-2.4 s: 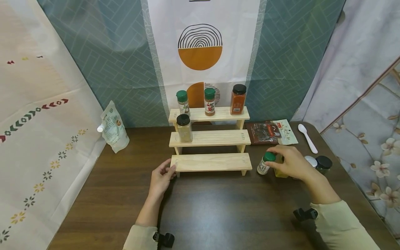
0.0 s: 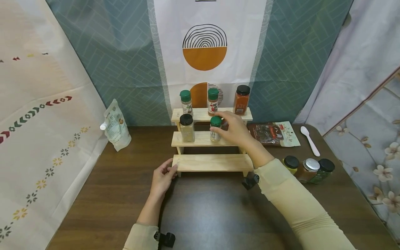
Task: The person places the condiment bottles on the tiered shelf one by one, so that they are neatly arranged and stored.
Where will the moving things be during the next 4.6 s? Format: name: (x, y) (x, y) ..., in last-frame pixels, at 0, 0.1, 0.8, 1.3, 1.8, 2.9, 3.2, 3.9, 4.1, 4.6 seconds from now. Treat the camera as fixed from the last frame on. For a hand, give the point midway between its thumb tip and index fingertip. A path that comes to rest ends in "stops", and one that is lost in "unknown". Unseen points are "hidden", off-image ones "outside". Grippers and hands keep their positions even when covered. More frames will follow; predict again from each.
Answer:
black-lidded jar of yellow powder: (289, 164) (289, 164) (289, 164) (289, 164) (289, 164) (290, 170) (289, 169) (285, 160) (282, 154) (273, 140)
right hand: (210, 122) (212, 121) (237, 133) (248, 139) (261, 143) (284, 159) (285, 163) (282, 152) (280, 146) (273, 132)

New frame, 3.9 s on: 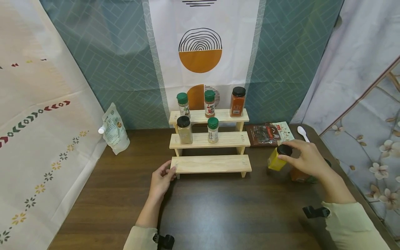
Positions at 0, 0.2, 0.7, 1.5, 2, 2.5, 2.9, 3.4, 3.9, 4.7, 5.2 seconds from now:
black-lidded jar of yellow powder: (279, 158) (276, 153) (267, 139) (246, 132) (240, 130) stops
silver-lidded jar of brown spice: (299, 175) (299, 175) (299, 175) (299, 175) (299, 175) (299, 175) (299, 175) (299, 175) (299, 175) (298, 168) (287, 162)
right hand: (278, 151) (276, 145) (269, 132) (245, 123) (238, 120) (254, 126) (271, 134) (291, 144) (303, 159) (299, 164) (290, 160)

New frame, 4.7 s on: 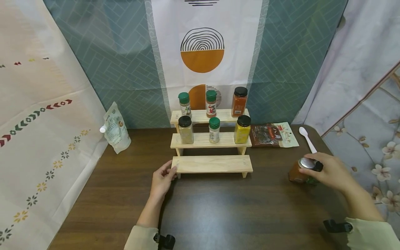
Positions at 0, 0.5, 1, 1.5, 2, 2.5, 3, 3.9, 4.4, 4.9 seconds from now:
silver-lidded jar of brown spice: (301, 170) (290, 164) (278, 162) (264, 162) (258, 158) (242, 156) (225, 155) (200, 156) stops
right hand: (301, 165) (292, 160) (280, 157) (264, 158) (258, 153) (239, 151) (220, 151) (194, 151) (194, 151) (213, 150)

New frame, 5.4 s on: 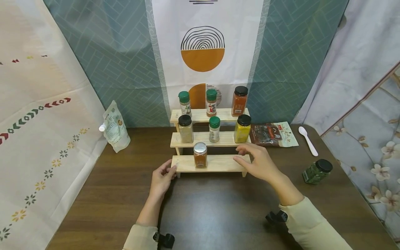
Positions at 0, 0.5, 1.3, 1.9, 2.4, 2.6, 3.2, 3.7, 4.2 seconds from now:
black-lidded jar of green herbs: (317, 172) (317, 172) (317, 172) (317, 172) (319, 173) (319, 174) (306, 170) (288, 163) (266, 158)
right hand: (233, 155) (252, 154) (290, 154) (316, 161) (318, 165) (318, 165) (303, 162) (285, 157) (267, 152)

